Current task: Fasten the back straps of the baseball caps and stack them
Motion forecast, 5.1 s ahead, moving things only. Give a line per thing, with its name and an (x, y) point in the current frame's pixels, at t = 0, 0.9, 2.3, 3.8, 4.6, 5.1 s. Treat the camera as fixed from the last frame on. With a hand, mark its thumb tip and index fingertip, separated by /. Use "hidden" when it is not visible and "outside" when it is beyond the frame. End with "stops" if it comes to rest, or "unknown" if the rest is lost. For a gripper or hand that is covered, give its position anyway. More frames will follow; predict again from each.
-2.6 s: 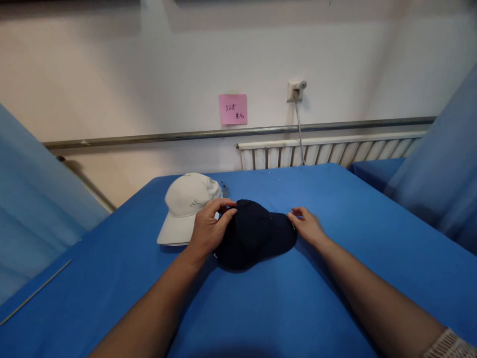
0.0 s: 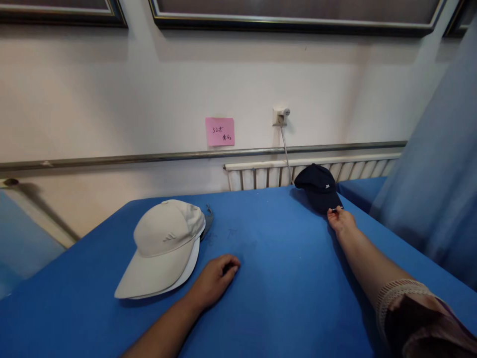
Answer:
dark navy baseball cap: (319, 187) (323, 197) stops
beige baseball cap: (162, 244) (162, 244) (158, 240) (154, 235) (116, 226) (267, 297)
left hand: (238, 267)/(242, 269) (238, 268)/(241, 269) (188, 266)/(177, 229) (163, 250)/(138, 245) (122, 253)/(120, 241) (207, 263)/(218, 244)
right hand: (336, 207)/(338, 206) (328, 217)/(331, 217) (240, 285)/(242, 281) (237, 289)/(240, 286) (236, 291)/(240, 287) (277, 237)/(269, 255)

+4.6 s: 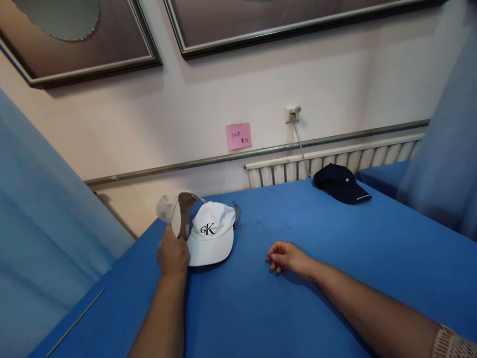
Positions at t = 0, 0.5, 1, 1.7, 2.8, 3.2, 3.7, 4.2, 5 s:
beige baseball cap: (175, 213) (294, 257) (288, 259) (289, 217) (293, 222) (292, 220) (287, 219) (281, 219) (278, 223)
left hand: (180, 233)/(177, 225) (243, 238)/(249, 224) (247, 235)/(244, 221) (269, 245)/(265, 233) (290, 274)/(293, 277) (293, 276)/(297, 271) (296, 257)/(292, 260) (282, 250)/(283, 253) (283, 251)/(285, 255)
right hand: (268, 259)/(270, 258) (298, 216)/(293, 232) (292, 228)/(288, 229) (302, 214)/(303, 214) (321, 247)/(321, 253) (310, 245)/(305, 241) (304, 246)/(301, 245) (299, 242)/(294, 236) (300, 250)/(292, 245)

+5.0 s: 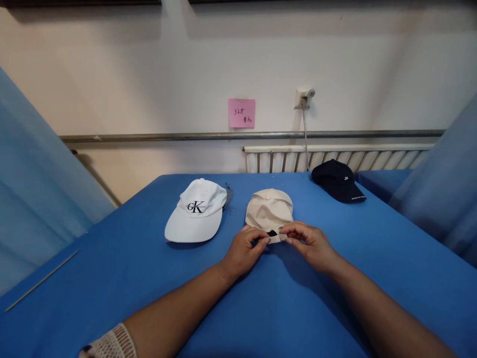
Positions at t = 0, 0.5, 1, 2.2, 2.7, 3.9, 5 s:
left hand: (269, 240)/(271, 244) (273, 245)/(271, 241) (276, 249)/(275, 241) (268, 241)/(267, 238) (273, 244)/(273, 239) (272, 241)/(269, 240) (271, 243)/(272, 232)
right hand: (287, 240)/(280, 234) (282, 245)/(276, 239) (279, 244)/(280, 241) (279, 241)/(278, 230) (278, 235)/(277, 233) (279, 234)/(278, 232) (285, 227)/(281, 226)

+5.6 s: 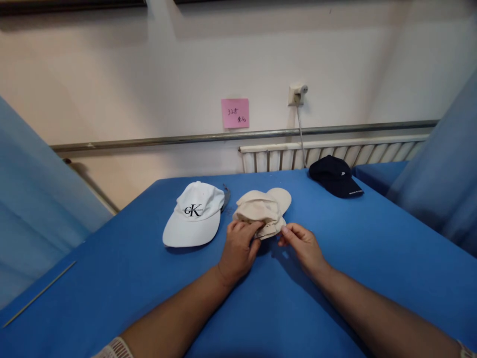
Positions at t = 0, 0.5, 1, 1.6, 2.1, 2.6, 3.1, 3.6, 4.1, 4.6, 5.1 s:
left hand: (258, 239)/(265, 228) (262, 238)/(266, 231) (264, 236)/(264, 238) (266, 243)/(265, 239) (266, 241)/(264, 243) (261, 244)/(266, 243) (269, 247)/(273, 248) (274, 250)/(280, 245) (270, 243)/(269, 234) (269, 243)/(271, 244) (269, 241)/(273, 239)
right hand: (282, 229)/(280, 236) (280, 240)/(270, 225) (277, 235)/(271, 235) (274, 242)/(273, 237) (277, 240)/(271, 240) (280, 247)/(271, 245) (278, 234)/(275, 240) (279, 233)/(283, 239) (276, 234)/(278, 239) (275, 235)/(279, 240) (277, 231)/(284, 236)

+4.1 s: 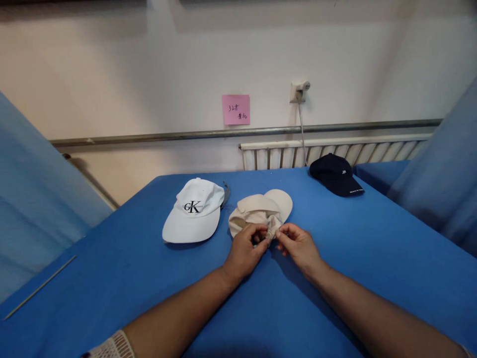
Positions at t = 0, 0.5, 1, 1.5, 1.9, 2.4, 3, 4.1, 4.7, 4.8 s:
left hand: (269, 240)/(268, 232) (268, 240)/(270, 241) (268, 238)/(272, 236) (269, 233)/(266, 232) (271, 239)/(270, 235) (269, 243)/(271, 238) stops

